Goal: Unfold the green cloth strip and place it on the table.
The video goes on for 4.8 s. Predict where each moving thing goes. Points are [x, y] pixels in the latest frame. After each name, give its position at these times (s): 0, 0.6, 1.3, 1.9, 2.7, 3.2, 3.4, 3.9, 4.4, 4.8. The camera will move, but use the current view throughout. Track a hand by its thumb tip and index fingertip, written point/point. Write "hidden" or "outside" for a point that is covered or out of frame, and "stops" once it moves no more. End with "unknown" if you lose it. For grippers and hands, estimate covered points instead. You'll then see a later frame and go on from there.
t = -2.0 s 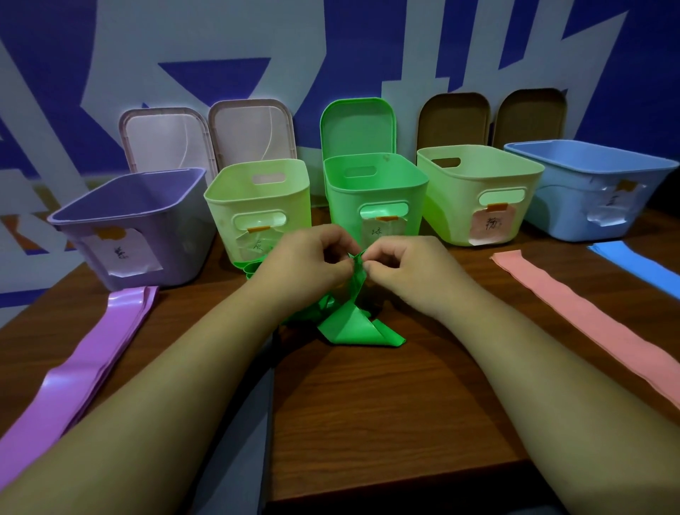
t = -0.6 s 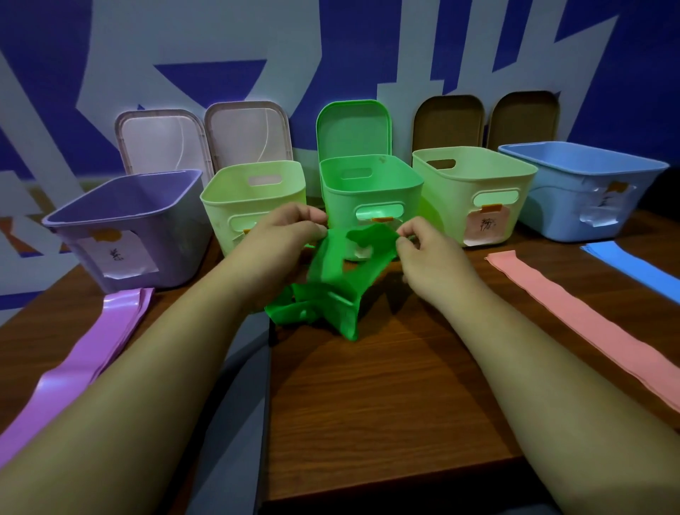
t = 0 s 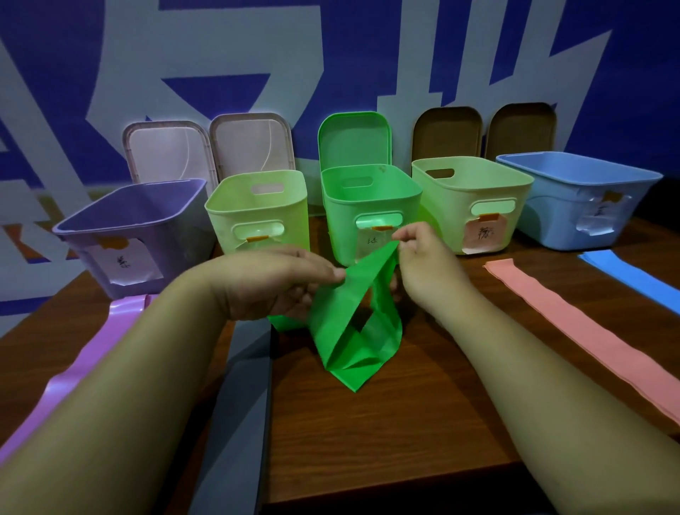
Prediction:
green cloth strip: [356, 313] [347, 286] [336, 290] [339, 319] [354, 313] [356, 300] [363, 281] [370, 159] [379, 169] [378, 158]
left hand: [347, 278]/[341, 290] [333, 260]/[346, 247] [324, 267]/[329, 270] [310, 269]/[309, 285] [347, 247]/[347, 252] [340, 220]/[342, 221] [343, 172]/[345, 171] [341, 2]/[354, 3] [346, 3]/[357, 2] outside
right hand: [403, 240]/[394, 238] [383, 264]/[379, 253] [403, 270]/[401, 276] [406, 256]/[413, 260] [376, 261]/[361, 254] [369, 264]/[353, 258] [370, 249]/[357, 244] [392, 238]/[384, 230] [382, 248]/[383, 228] [387, 251]/[380, 244]

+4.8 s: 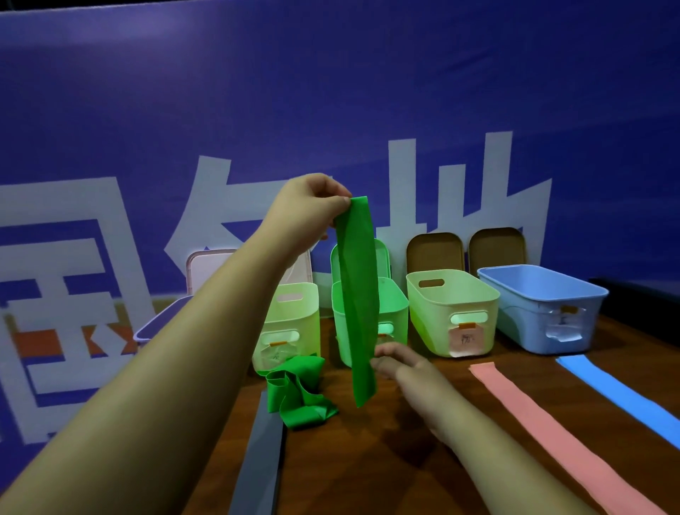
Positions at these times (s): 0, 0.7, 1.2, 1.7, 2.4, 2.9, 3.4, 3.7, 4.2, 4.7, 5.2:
green cloth strip: [359, 297] [369, 318] [390, 391] [396, 368] [376, 335] [394, 424] [412, 473] [412, 484] [409, 478] [407, 470] [407, 470]
left hand: [343, 198]/[349, 199] [336, 209]/[342, 211] [350, 285]/[351, 289] [357, 240]/[360, 243] [323, 226]/[330, 226] [350, 304]/[352, 304] [364, 351]/[367, 349] [366, 366]/[369, 365] [364, 371]/[363, 377] [362, 366]/[357, 367] [302, 371]/[314, 365]
right hand: [373, 359]/[368, 353] [397, 401]/[389, 406] [424, 458]/[412, 455] [426, 438]/[405, 445] [401, 423]/[390, 426] [420, 507]/outside outside outside [451, 473]/outside [418, 400]/[416, 429] [337, 363]/[338, 385]

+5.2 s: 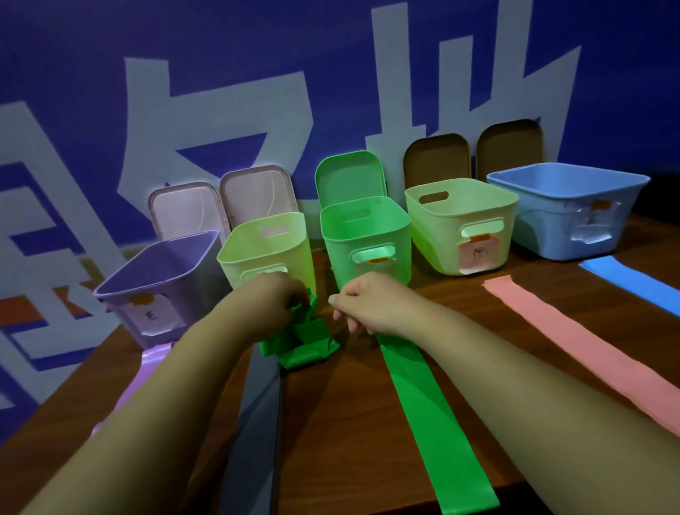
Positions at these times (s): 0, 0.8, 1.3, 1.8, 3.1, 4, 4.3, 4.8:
green cloth strip: [300, 324] [306, 306] [311, 296] [307, 301] [316, 316] [340, 339] [342, 336] [324, 300]
left hand: [295, 309]/[308, 300] [319, 300]/[317, 279] [331, 310]/[324, 289] [314, 290]/[309, 293] [285, 279]/[283, 282] [311, 287]/[311, 289] [305, 286]/[307, 286] [295, 216]/[297, 209]
right hand: [333, 296]/[336, 319] [337, 299]/[356, 310] [342, 286]/[355, 302] [357, 282]/[339, 291] [356, 303]/[342, 314] [334, 304]/[322, 292] [338, 303]/[328, 306] [340, 293]/[336, 289]

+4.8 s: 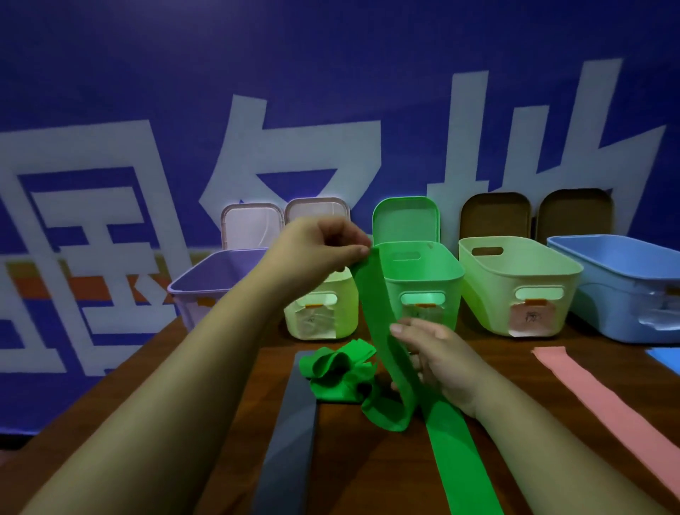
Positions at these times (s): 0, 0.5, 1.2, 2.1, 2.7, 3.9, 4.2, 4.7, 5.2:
green cloth strip: [388, 340] [400, 272] [396, 282] [459, 425] [456, 453] [453, 459] [453, 459] [456, 453] [456, 436]
left hand: [361, 253]/[364, 247] [385, 174]/[390, 164] [375, 138]/[375, 134] [421, 309]/[419, 309] [415, 340]/[419, 346] [379, 346]/[377, 342] [376, 379]/[368, 363] [433, 453]/[437, 436] outside/[479, 512]
right hand: [391, 332]/[384, 327] [413, 308]/[405, 306] [402, 374]/[390, 360] outside/[506, 450] outside/[488, 466] [429, 390]/[444, 415] [398, 377]/[411, 382] [434, 361]/[430, 367] [438, 359]/[423, 354]

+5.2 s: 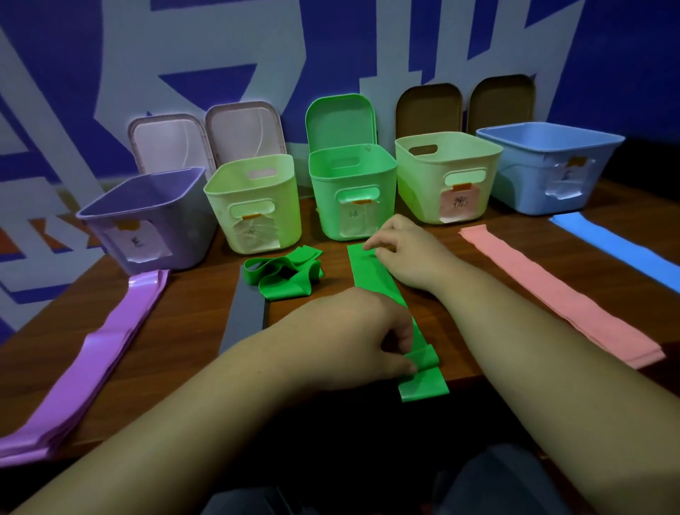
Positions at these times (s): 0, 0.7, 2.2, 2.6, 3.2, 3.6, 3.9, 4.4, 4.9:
green cloth strip: [391, 303] [389, 303] [393, 320] stops
green cloth strip: [284, 272] [284, 272] [301, 276] [301, 240] [314, 242] [315, 248] stops
left hand: [418, 366]/[407, 347] [421, 381]/[418, 366] [328, 266]/[305, 255] [308, 208]/[312, 206] [316, 234]/[321, 221] [320, 239]/[319, 223] [327, 242]/[323, 224] [319, 233]/[324, 220] [322, 240]/[326, 224]
right hand: [377, 248]/[363, 247] [383, 253]/[364, 250] [366, 245]/[367, 255] [331, 239]/[328, 242] [326, 237]/[349, 255] [330, 233]/[330, 251] [325, 219]/[326, 250] [335, 212]/[328, 250] [328, 218]/[339, 255]

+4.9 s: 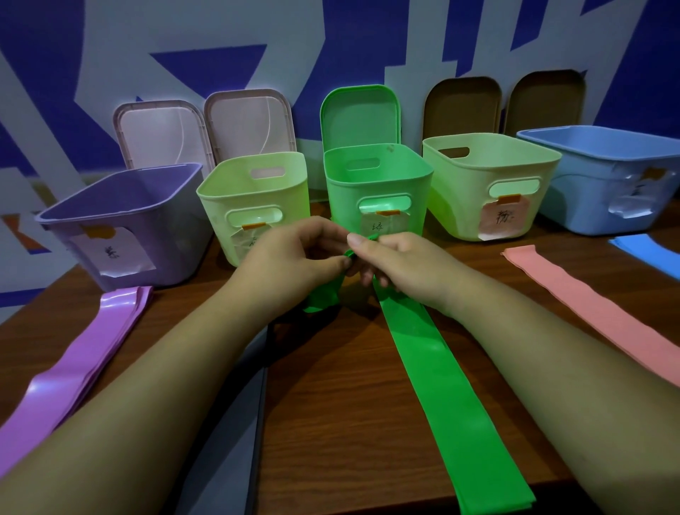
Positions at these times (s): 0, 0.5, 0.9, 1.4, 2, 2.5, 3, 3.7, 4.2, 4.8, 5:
green cloth strip: [333, 278] [341, 267] [339, 275] [338, 275] [342, 279] [337, 255] [349, 254] [345, 219] [356, 206] [341, 295] [347, 262]
left hand: [342, 263]/[348, 242] [338, 264]/[344, 238] [344, 270]/[347, 242] [348, 272]/[346, 242] [338, 262]/[345, 244] [318, 225]/[326, 211] [325, 253]/[328, 213] [333, 169]/[332, 167] [341, 138]/[333, 148] [348, 264]/[339, 258] [332, 238]/[328, 263]
right hand: [352, 235]/[362, 281] [348, 247]/[361, 282] [348, 250]/[361, 279] [349, 251]/[361, 277] [358, 251]/[362, 270] [371, 261]/[386, 276] [384, 234]/[382, 247] [370, 221]/[376, 210] [404, 199]/[386, 192] [375, 232]/[354, 234] [404, 222]/[388, 207]

